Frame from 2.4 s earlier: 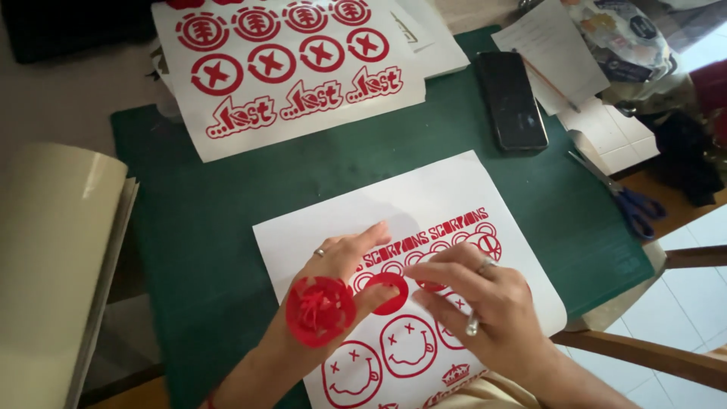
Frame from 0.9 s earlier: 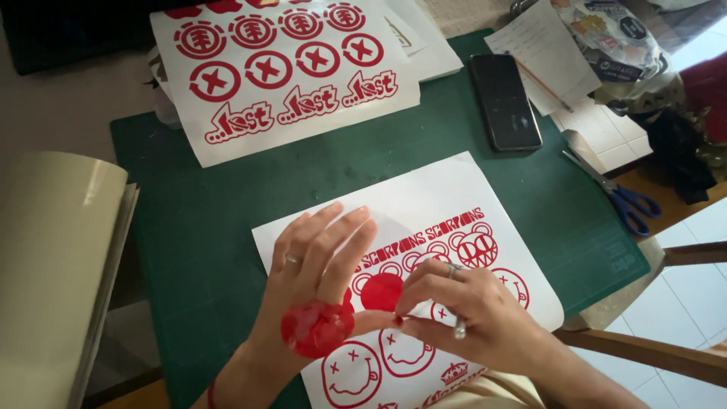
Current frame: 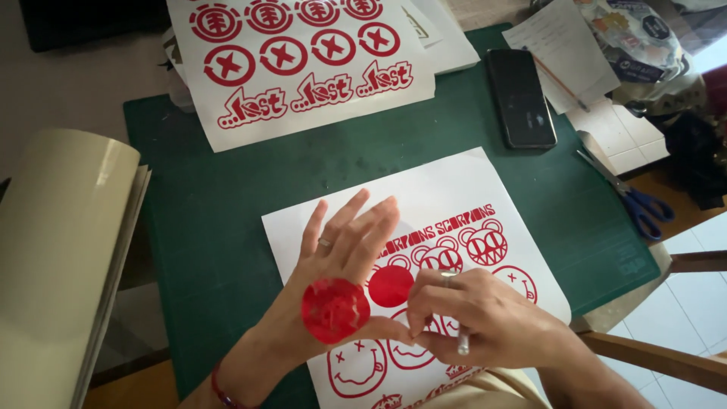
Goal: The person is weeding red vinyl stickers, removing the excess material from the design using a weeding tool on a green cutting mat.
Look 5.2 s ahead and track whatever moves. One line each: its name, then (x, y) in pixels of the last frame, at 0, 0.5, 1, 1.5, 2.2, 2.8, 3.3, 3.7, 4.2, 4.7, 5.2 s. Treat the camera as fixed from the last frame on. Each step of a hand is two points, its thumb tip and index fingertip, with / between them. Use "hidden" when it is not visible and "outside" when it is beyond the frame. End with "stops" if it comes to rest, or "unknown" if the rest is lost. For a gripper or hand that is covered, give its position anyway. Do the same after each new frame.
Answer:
silver craft knife: (463, 341) (417, 345) (528, 299) (475, 298) (468, 291) (468, 290) (469, 332) (436, 321) (456, 312) (465, 294) (466, 295)
left hand: (415, 337)/(396, 214) (403, 278)/(408, 228) (399, 318)/(396, 235) (396, 318)/(388, 233) (380, 310)/(380, 232) (368, 286)/(378, 235) (379, 315)/(370, 229) (377, 310)/(369, 228) stops
right hand: (420, 330)/(418, 333) (378, 306)/(377, 298) (582, 292)/(497, 292) (459, 294)/(460, 299) (457, 283)/(456, 294) (457, 280)/(456, 292) (488, 356)/(487, 351) (436, 341)/(442, 336) (453, 315)/(449, 310) (468, 286)/(459, 296) (466, 287)/(455, 295)

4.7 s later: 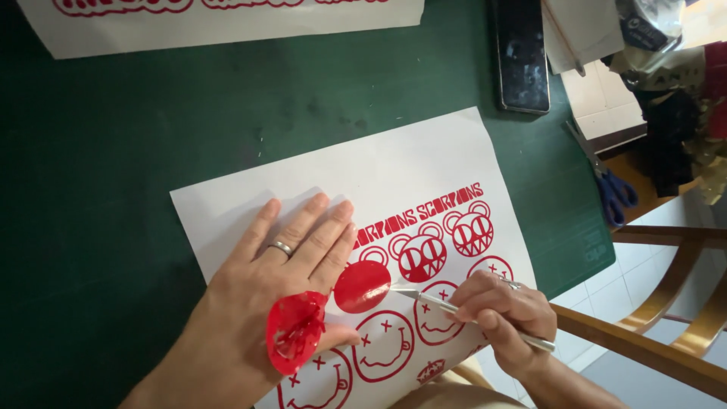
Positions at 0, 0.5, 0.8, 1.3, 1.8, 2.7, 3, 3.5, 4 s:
silver craft knife: (473, 316) (472, 315) (470, 315) (470, 318) (470, 313) (466, 310) (470, 313) (485, 316) (472, 341)
left hand: (362, 334)/(357, 225) (364, 330)/(358, 227) (358, 303)/(376, 260) (364, 321)/(380, 286) (353, 308)/(379, 284) (352, 324)/(380, 285) (364, 316)/(385, 284) (366, 322)/(375, 282) (362, 307)/(371, 295)
right hand: (482, 311)/(461, 314) (475, 308)/(455, 310) (470, 308)/(453, 310) (466, 313)/(449, 312) (469, 306)/(450, 308) (464, 304)/(446, 305) (474, 308)/(455, 309) (485, 330)/(465, 315) (470, 337)/(457, 334)

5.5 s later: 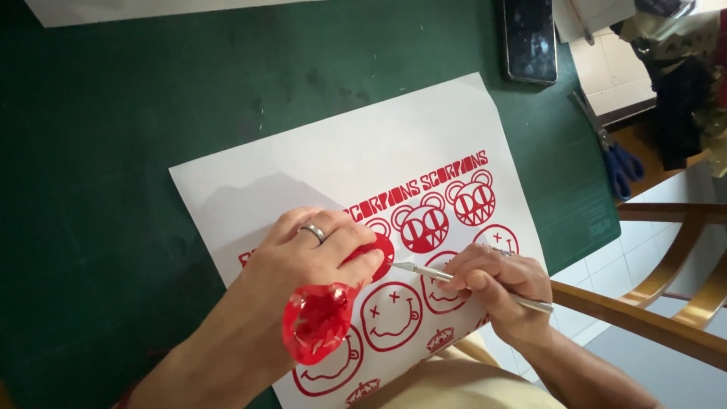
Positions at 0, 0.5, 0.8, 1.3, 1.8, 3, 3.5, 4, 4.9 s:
left hand: (363, 295)/(380, 256) (363, 296)/(378, 255) (364, 297)/(379, 254) (369, 309)/(378, 257) (372, 297)/(382, 251) (359, 286)/(371, 265) (359, 294)/(383, 262) (366, 276)/(369, 270) (352, 295)/(366, 266)

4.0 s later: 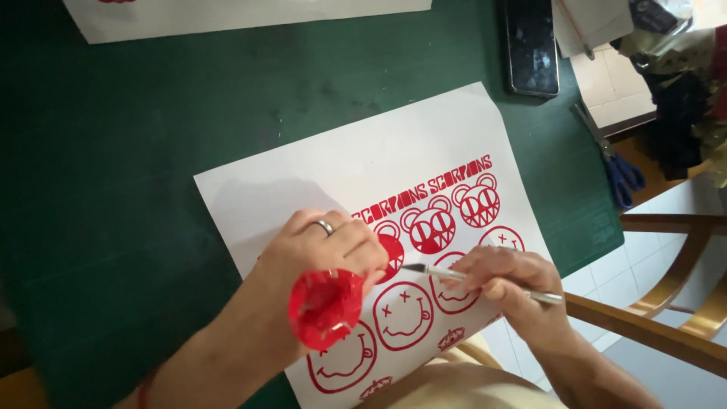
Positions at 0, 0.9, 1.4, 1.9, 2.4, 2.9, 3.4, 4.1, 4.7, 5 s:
silver craft knife: (483, 283) (477, 295) (476, 295) (478, 291) (475, 296) (469, 303) (487, 294) (475, 292) (470, 292) (473, 298)
left hand: (375, 275)/(378, 268) (361, 294)/(375, 265) (363, 312)/(387, 276) (378, 301)/(391, 275) (362, 269)/(368, 266) (355, 259)/(358, 268) (349, 270)/(368, 261) (371, 301)/(378, 268) (369, 287)/(381, 273) (376, 278)/(384, 271)
right hand: (483, 284)/(465, 283) (479, 280)/(462, 295) (474, 280)/(458, 295) (482, 281)/(460, 291) (472, 285)/(457, 295) (467, 294)/(454, 300) (497, 275)/(484, 297) (468, 280)/(460, 290) (469, 286)/(456, 290) (478, 296)/(465, 297)

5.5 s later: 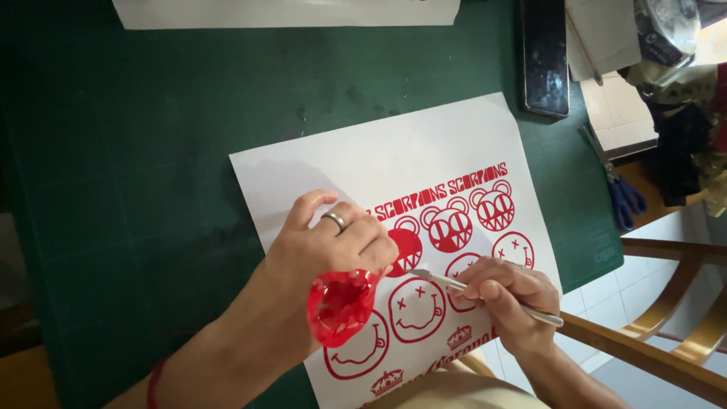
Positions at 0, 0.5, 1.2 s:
left hand: (370, 275)/(390, 254) (383, 308)/(394, 278) (391, 289)/(399, 271)

